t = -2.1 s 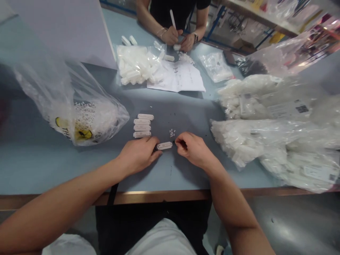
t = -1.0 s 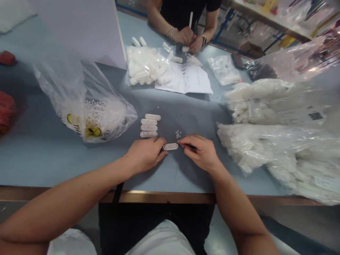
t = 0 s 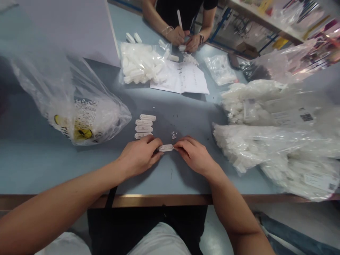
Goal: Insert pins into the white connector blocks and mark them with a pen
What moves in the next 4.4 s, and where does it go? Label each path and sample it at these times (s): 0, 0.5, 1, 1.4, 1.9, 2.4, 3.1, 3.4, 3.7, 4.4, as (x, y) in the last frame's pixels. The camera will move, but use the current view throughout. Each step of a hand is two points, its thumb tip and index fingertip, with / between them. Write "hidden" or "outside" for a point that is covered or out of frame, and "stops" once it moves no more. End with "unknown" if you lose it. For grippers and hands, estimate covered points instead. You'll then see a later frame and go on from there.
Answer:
right hand: (178, 148)/(174, 149) (176, 149)/(173, 149) (175, 150)/(170, 148) (177, 151)/(171, 147) (185, 137)/(180, 135) (179, 133)/(178, 136) (189, 131)/(183, 128) (189, 132)/(182, 130) (190, 130)/(184, 127) (189, 126)/(187, 125)

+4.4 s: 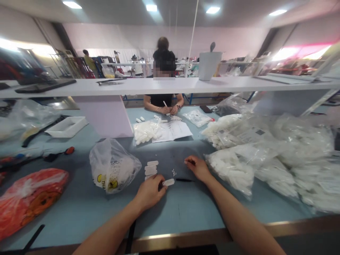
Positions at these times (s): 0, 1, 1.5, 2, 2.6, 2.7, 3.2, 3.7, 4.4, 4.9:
black pen-like tool: (184, 180) (184, 180) (184, 180) hidden hidden hidden hidden hidden (187, 179) (185, 166)
right hand: (186, 162)/(185, 161) (186, 162)/(185, 163) (186, 163)/(185, 163) (177, 179)/(176, 181) (178, 180)/(175, 182) (178, 181)/(174, 182) (179, 181)/(175, 181) (180, 183)/(174, 182) (186, 180)/(189, 177) (187, 167)/(188, 170)

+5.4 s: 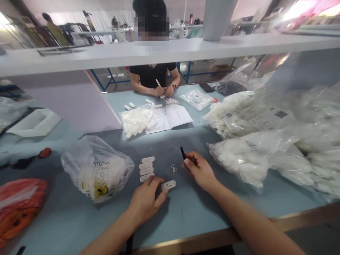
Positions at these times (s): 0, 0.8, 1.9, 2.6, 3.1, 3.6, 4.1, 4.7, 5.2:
black pen-like tool: (184, 156) (185, 155) (182, 155) (184, 156) (187, 165) (185, 171) (185, 172) stops
right hand: (185, 160)/(186, 159) (186, 159)/(186, 158) (184, 160)/(184, 158) (183, 162)/(184, 154) (181, 167)/(181, 169) (177, 175)/(178, 176) (178, 176)/(179, 177) stops

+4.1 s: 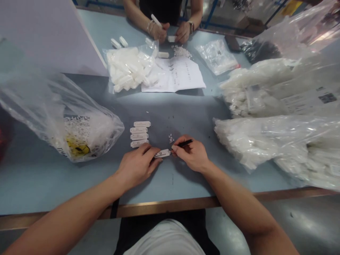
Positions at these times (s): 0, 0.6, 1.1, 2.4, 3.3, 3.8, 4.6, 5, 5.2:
black pen-like tool: (182, 145) (179, 146) (180, 145) (179, 147) (180, 146) (179, 146) (178, 146) stops
right hand: (173, 147)/(174, 148) (170, 148)/(173, 150) (170, 148)/(173, 150) (169, 148)/(172, 150) (169, 148)/(172, 149) (169, 148)/(171, 149) (168, 149)/(170, 150) stops

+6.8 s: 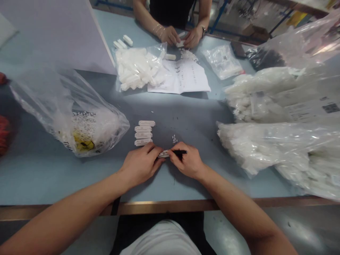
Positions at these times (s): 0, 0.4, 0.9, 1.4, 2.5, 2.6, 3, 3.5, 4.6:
black pen-like tool: (178, 152) (180, 149) (182, 147) (180, 150) (179, 150) (180, 150) (184, 148) (180, 152) (184, 148)

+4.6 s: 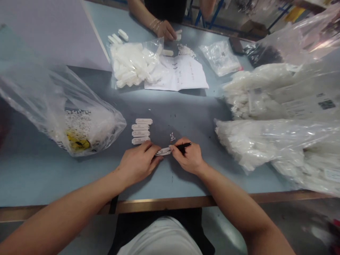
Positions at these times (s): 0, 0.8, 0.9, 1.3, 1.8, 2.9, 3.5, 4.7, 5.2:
black pen-like tool: (182, 146) (183, 145) (183, 145) (180, 146) (183, 146) (183, 146) (181, 149) (174, 149) (175, 148)
right hand: (171, 146)/(174, 149) (173, 144)/(176, 149) (172, 145)/(175, 149) (170, 147)/(174, 149) (173, 146)/(176, 150) (172, 147)/(174, 150) (171, 149)/(174, 151) (164, 150)/(165, 152) (164, 150)/(165, 152)

